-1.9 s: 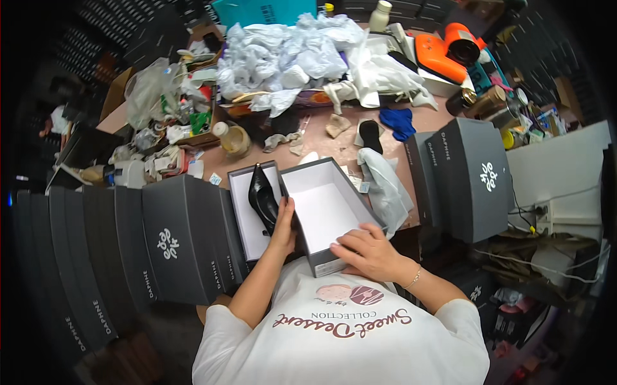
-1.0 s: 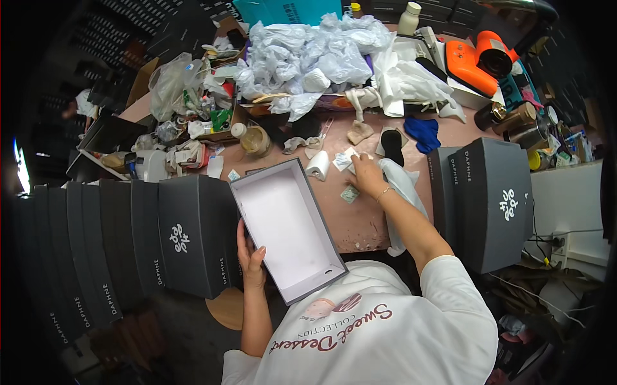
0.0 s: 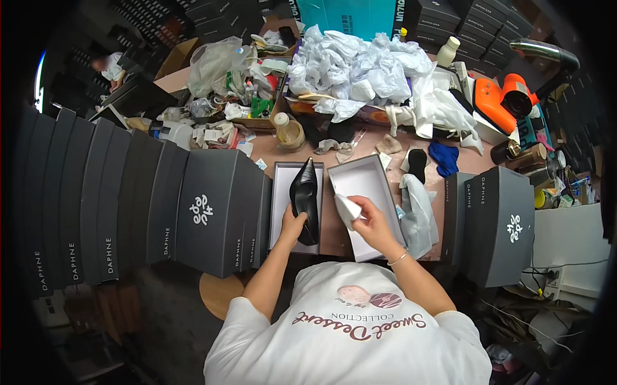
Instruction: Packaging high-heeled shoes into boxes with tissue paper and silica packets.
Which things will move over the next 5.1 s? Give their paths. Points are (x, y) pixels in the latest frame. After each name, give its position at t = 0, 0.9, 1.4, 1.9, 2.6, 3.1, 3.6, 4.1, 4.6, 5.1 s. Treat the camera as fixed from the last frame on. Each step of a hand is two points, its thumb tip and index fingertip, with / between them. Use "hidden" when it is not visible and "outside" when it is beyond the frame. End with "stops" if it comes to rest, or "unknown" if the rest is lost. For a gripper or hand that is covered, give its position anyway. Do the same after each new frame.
black pointed high-heeled shoe: (305, 199) (337, 205) (329, 201) (327, 202) (304, 187) (313, 207) (302, 216) (289, 225) (292, 235) (275, 212)
white shoe toe insert: (347, 209) (353, 204) (360, 205) stops
black polishing sponge: (416, 164) (416, 164) (416, 164) (421, 162) (377, 211) (339, 202) (367, 213) (317, 216) (325, 260) (305, 218)
left hand: (306, 215)/(300, 201) (329, 232)/(334, 205) (325, 210)/(327, 196) (319, 207)/(331, 202) (283, 187)/(311, 188) (317, 214)/(340, 218) (301, 212)/(310, 208) (293, 204)/(305, 194) (299, 208)/(305, 201) (308, 219)/(320, 217)
right hand: (354, 219)/(350, 199) (363, 214)/(363, 197) (397, 176)/(419, 158) (423, 167)/(429, 153) (377, 215)/(366, 205) (337, 217)/(332, 202) (375, 227)/(371, 209) (330, 228)/(320, 219) (325, 256)/(315, 253) (310, 237)/(296, 222)

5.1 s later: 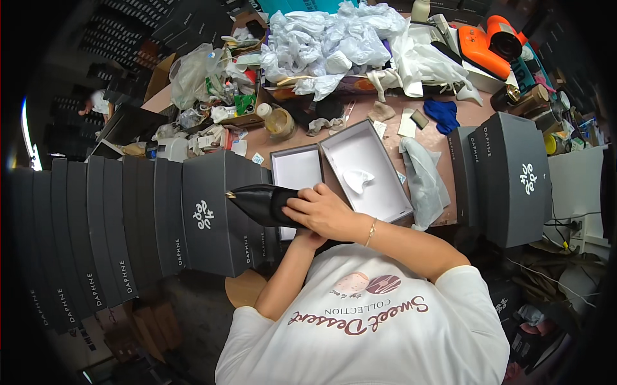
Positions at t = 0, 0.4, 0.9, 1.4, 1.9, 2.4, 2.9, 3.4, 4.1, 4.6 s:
black pointed high-heeled shoe: (268, 204) (327, 173) (342, 176) (290, 188) (285, 184) stops
black pointed high-heeled shoe: hidden hidden hidden hidden (391, 193) (344, 184) (320, 216) (406, 161) (365, 190) (343, 185)
translucent white shoe bag: (424, 181) (424, 181) (424, 181) (424, 181) (390, 188) (327, 178) (325, 218) (335, 136) (444, 132) (444, 132)
black polishing sponge: (285, 205) (345, 237) (401, 182) (439, 124) stops
left hand: (310, 203)/(323, 199) (293, 183)/(310, 187) (331, 211)/(321, 191) (271, 222)/(298, 212) (378, 182)/(376, 173) (329, 168)/(334, 160) (274, 197)/(288, 189) (325, 153)/(319, 147) (342, 175)/(375, 191) (318, 174)/(357, 181)
right hand: (311, 222)/(294, 209) (359, 231)/(346, 230) (417, 176)/(408, 170) (429, 155)/(444, 142) (403, 199)/(402, 193) (392, 185)/(392, 168) (358, 234)/(352, 217) (427, 188)/(432, 176) (368, 194)/(396, 136) (371, 169)/(379, 135)

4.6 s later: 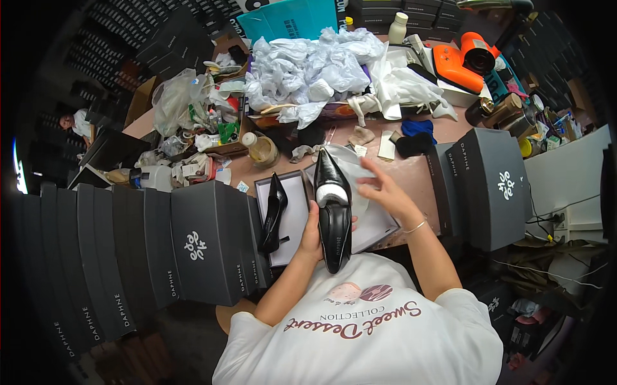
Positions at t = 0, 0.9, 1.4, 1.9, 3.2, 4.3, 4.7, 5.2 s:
black pointed high-heeled shoe: (274, 214) (274, 214) (274, 214) (287, 210) (326, 221) (270, 200) stops
black pointed high-heeled shoe: (333, 209) (308, 221) (345, 204) (366, 189) (366, 189) (332, 206) (321, 206) (300, 245)
white shoe toe insert: (344, 202) (344, 202) (363, 175) (354, 190) (321, 207) (267, 205) stops
left hand: (308, 200)/(346, 204) (286, 217)/(311, 215) (343, 207)/(339, 201) (287, 219)/(271, 211) (330, 240)/(319, 220) (304, 185)/(338, 185) (287, 183)/(328, 176) (317, 215)/(338, 215)
right hand: (359, 192)/(364, 159) (390, 166)/(386, 148) (375, 170)/(369, 159) (364, 192)/(359, 179) (318, 215)/(319, 172) (350, 195)/(347, 181) (339, 219)/(340, 190) (333, 221)/(321, 205)

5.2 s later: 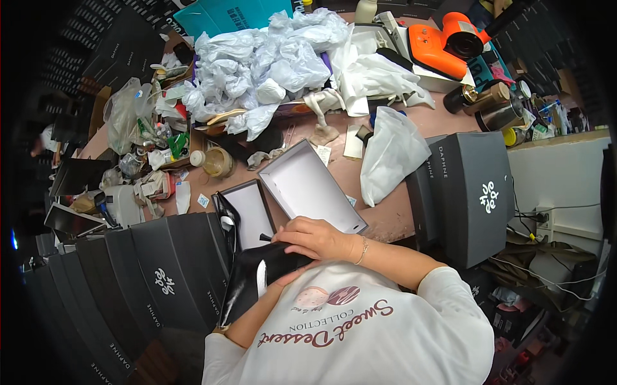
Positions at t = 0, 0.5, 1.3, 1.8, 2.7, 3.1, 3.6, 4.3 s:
black pointed high-heeled shoe: (262, 272) (266, 247) (252, 234) (266, 237) (247, 249) (236, 265) (300, 275) (296, 212)
translucent white shoe bag: (390, 154) (402, 156) (369, 155) stops
black polishing sponge: (370, 142) (370, 142) (298, 213) (283, 234) (267, 242) (337, 240) (328, 239) (315, 238)
left hand: (278, 233)/(300, 231) (272, 220)/(297, 218) (286, 220)/(299, 214) (269, 224)/(277, 217) (242, 230)/(257, 220) (240, 248)/(250, 239) (252, 250)/(267, 244) (247, 254)/(245, 251)
right hand: (292, 248)/(277, 235) (387, 163)/(389, 160) (301, 219)/(303, 190) (292, 246)/(284, 236) (292, 252)/(281, 246) (347, 237)/(329, 234) (291, 269)/(283, 260) (334, 241)/(314, 227)

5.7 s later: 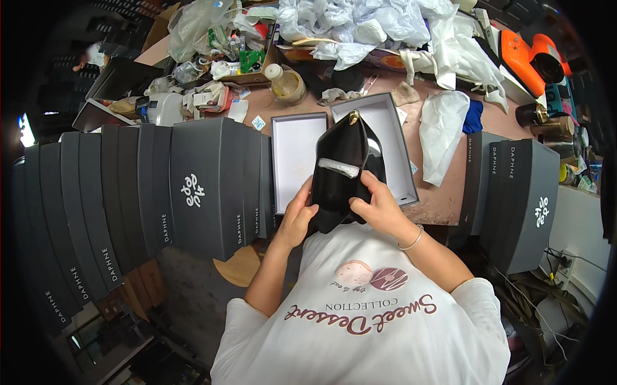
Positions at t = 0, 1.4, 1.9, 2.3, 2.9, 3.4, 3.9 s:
black pointed high-heeled shoe: (337, 173) (323, 195) (344, 196) (317, 190) (331, 211) (340, 218) (321, 184)
black polishing sponge: (361, 197) (355, 220) (370, 101) (345, 83) (328, 151) (346, 141) (350, 238)
left hand: (315, 204)/(318, 174) (269, 168)/(312, 161) (370, 179)/(375, 174) (328, 175)/(345, 169) (325, 172)/(356, 173) (317, 174)/(357, 185) (294, 146)/(334, 152)
right hand: (354, 200)/(348, 178) (337, 205)/(326, 204) (374, 112)/(370, 89) (348, 85)/(343, 74) (330, 159)/(334, 154) (339, 180)/(343, 177) (343, 237)/(330, 232)

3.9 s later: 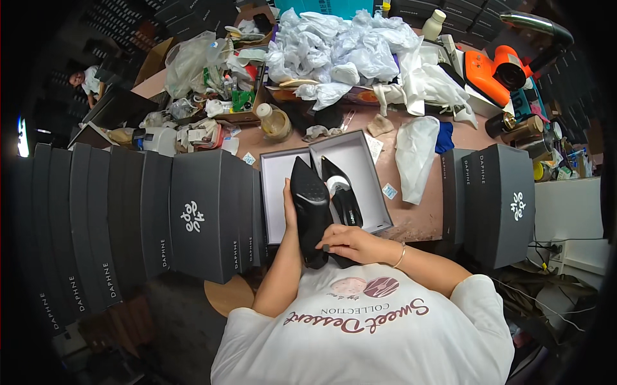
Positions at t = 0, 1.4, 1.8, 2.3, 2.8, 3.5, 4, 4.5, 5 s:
black pointed high-heeled shoe: (310, 209) (298, 200) (279, 189) (281, 187) (284, 198) (283, 193) stops
black pointed high-heeled shoe: (341, 193) (341, 193) (341, 193) (341, 193) (341, 193) (354, 204) (340, 220) (329, 217) (319, 205)
black polishing sponge: (339, 256) (319, 241) (309, 211) (326, 205) (363, 223) (351, 244) (331, 199) (311, 193) (308, 187)
left hand: (284, 178)/(319, 182) (272, 168)/(303, 160) (245, 161)/(275, 153) (244, 163)/(272, 139) (292, 184)/(274, 167) (362, 206)/(353, 183) (312, 180)/(346, 187) (297, 192)/(323, 192) (280, 181)/(317, 176)
right hand: (333, 255)/(321, 251) (312, 237)/(307, 230) (321, 234)/(308, 221) (340, 227)/(327, 216) (353, 212)/(350, 211) (344, 237)/(338, 230) (336, 210)/(335, 204) (314, 203)/(314, 196) (320, 206)/(315, 185)

